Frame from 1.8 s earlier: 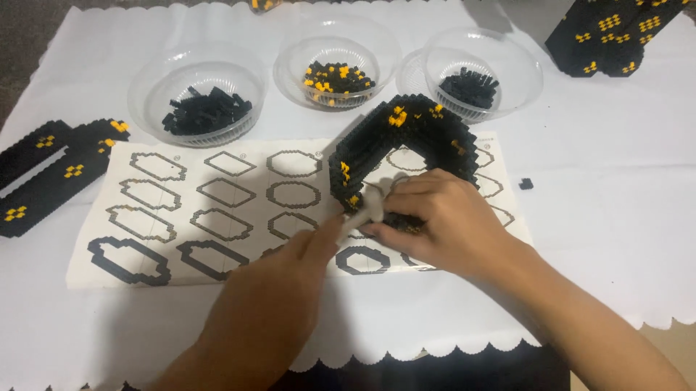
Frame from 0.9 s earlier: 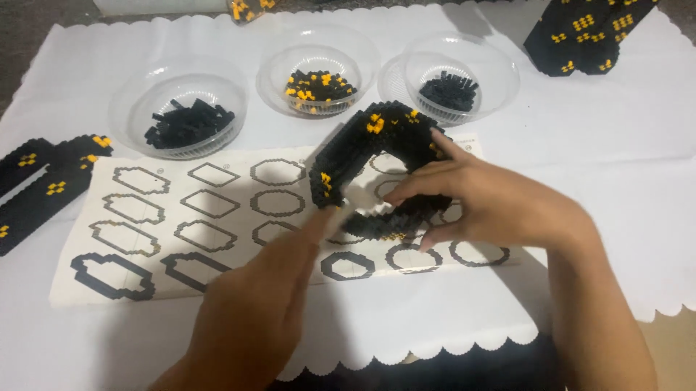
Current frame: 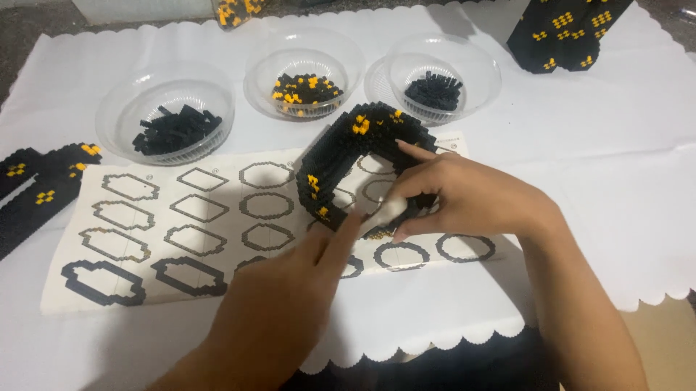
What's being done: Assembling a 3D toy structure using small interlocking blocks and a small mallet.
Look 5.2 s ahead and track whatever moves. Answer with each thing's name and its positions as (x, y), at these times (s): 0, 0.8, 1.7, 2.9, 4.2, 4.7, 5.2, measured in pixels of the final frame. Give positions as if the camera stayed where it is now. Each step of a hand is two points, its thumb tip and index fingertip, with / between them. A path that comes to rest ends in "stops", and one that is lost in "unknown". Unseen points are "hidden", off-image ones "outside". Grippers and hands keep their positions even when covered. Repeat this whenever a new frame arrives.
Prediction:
black and yellow block ring: (369, 171) (371, 171) (373, 167) (336, 148) (325, 170) (288, 174) (325, 146)
small white mallet: (373, 222) (362, 203) (195, 253) stops
left hand: (301, 275)/(354, 211) (314, 257)/(341, 200) (324, 188)/(324, 185) (242, 101)/(267, 78) (271, 147)/(297, 85) (226, 93)/(270, 116) (231, 96)/(287, 85)
right hand: (392, 240)/(390, 227) (422, 233)/(391, 193) (431, 176)/(426, 112) (412, 97)/(404, 63) (417, 104)/(361, 127) (368, 209)/(370, 122) (382, 173)/(387, 88)

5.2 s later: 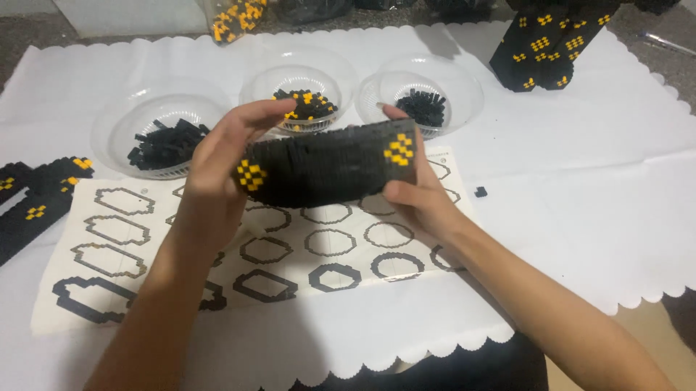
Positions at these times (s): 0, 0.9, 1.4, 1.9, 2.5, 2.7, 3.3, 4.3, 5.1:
black and yellow block ring: (326, 165) (338, 164) (328, 192) (320, 207) (313, 207) (316, 206) (317, 206) (324, 204) (320, 207)
small white mallet: (241, 238) hidden hidden (200, 261) (311, 277) (311, 279) (325, 265) (256, 255) (245, 268)
left hand: (242, 120)/(291, 108) (307, 189)/(314, 162) (299, 226)/(308, 203) (195, 284)/(188, 283) (285, 324)/(294, 284) (276, 325)/(285, 283) (282, 332)/(299, 275) (227, 311)/(237, 266) (228, 317)/(229, 276)
right hand: (381, 190)/(383, 109) (351, 211)/(396, 115) (351, 261)/(350, 203) (351, 298)/(335, 253) (343, 281)/(340, 261) (344, 282)/(351, 260) (366, 274)/(352, 240) (385, 254)/(355, 214) (324, 301)/(305, 225)

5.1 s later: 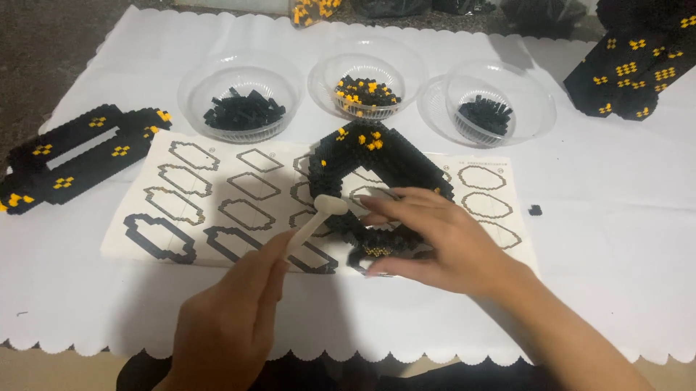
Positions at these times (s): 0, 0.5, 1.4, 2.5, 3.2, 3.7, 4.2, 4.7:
black and yellow block ring: (381, 188) (379, 188) (384, 181) (383, 179) (406, 185) (416, 176) (413, 168) (420, 178)
small white mallet: (310, 227) (341, 236) (245, 208) hidden hidden hidden (218, 214) (259, 192)
left hand: (281, 272)/(288, 235) (288, 283)/(317, 236) (219, 238)/(229, 217) (349, 238)/(364, 226) (338, 226)/(362, 177) (354, 194)/(366, 136) (384, 205)/(382, 152) (274, 216)/(256, 182)
right hand: (370, 277)/(363, 203) (373, 260)/(364, 198) (397, 246)/(379, 196) (414, 244)/(390, 199) (470, 213)/(452, 169) (493, 186)/(472, 149) (421, 238)/(434, 140) (437, 248)/(439, 201)

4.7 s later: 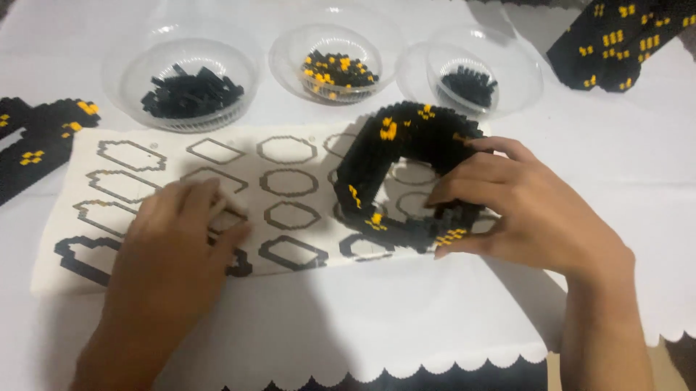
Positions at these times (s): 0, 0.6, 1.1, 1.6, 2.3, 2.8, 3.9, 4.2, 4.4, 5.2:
black and yellow block ring: (413, 176) (425, 184) (430, 183) (429, 183) (424, 173) (433, 175) (455, 186) (458, 185) (462, 189) (462, 200)
small white mallet: (221, 206) (424, 236) (452, 251) (403, 251) (421, 243) (388, 169) (358, 162) (360, 162) (361, 162) (351, 161)
left hand: (243, 228)/(216, 189) (374, 261)/(403, 223) (365, 280)/(424, 223) (343, 310)/(396, 232) (361, 301)/(385, 262) (344, 230)/(359, 225) (384, 193)/(356, 197) (387, 193)/(357, 199) (391, 196)/(359, 200) (392, 199)/(386, 162)
right hand: (436, 256)/(436, 202) (419, 280)/(399, 250) (422, 278)/(407, 256) (421, 279)/(408, 257) (413, 272)/(415, 264) (415, 272)/(414, 250) (393, 281)/(403, 239) (392, 292)/(403, 238) (396, 313)/(403, 240) (503, 120)/(474, 128)

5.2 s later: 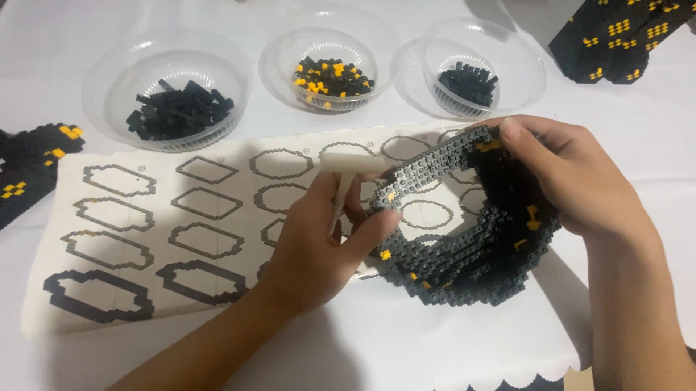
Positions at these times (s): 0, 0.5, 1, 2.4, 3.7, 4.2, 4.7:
black and yellow block ring: (465, 213) (453, 211) (423, 221) (399, 225) (415, 215) (406, 196) (402, 196)
small white mallet: (343, 189) (322, 174) (292, 151) (262, 129) (291, 133) (309, 131) (423, 220)
left hand: (390, 217)/(382, 177) (356, 199)/(334, 209) (322, 170)/(345, 157) (296, 164)/(276, 170) (294, 138)/(332, 145) (301, 142)/(332, 146) (388, 232)/(404, 213)
right hand: (505, 126)/(474, 133) (511, 116)/(473, 134) (557, 93)/(447, 127) (497, 155)/(429, 142) (485, 113)/(416, 145) (485, 113)/(422, 142) (482, 116)/(425, 144)

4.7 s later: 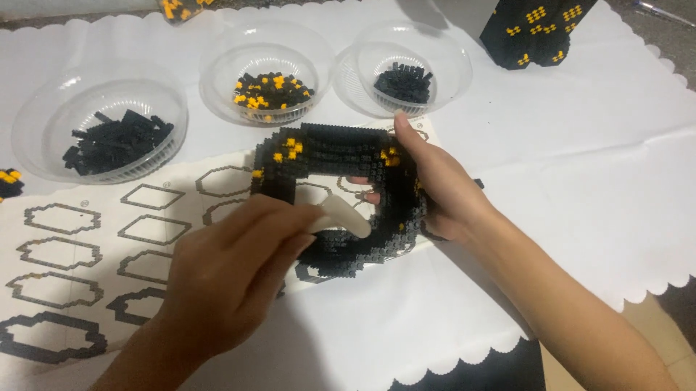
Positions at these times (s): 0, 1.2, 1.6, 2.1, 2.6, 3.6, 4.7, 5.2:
black and yellow block ring: (339, 199) (355, 183) (352, 168) (368, 187) (349, 178) (340, 184) (335, 182) (325, 181)
small white mallet: (329, 220) (257, 205) (127, 238) (98, 260) stops
left hand: (302, 236)/(317, 216) (220, 253)/(245, 204) (108, 258)/(112, 216) (332, 245)/(319, 145) (313, 232)/(292, 175) (318, 242)/(275, 152) (322, 222)/(315, 191) (266, 245)/(281, 207)
right hand: (396, 114)/(357, 147) (402, 123)/(364, 157) (398, 131)/(382, 154) (398, 131)/(379, 154) (451, 222)/(425, 101) (439, 172)/(414, 133) (344, 241)/(356, 183) (332, 265)/(341, 226)

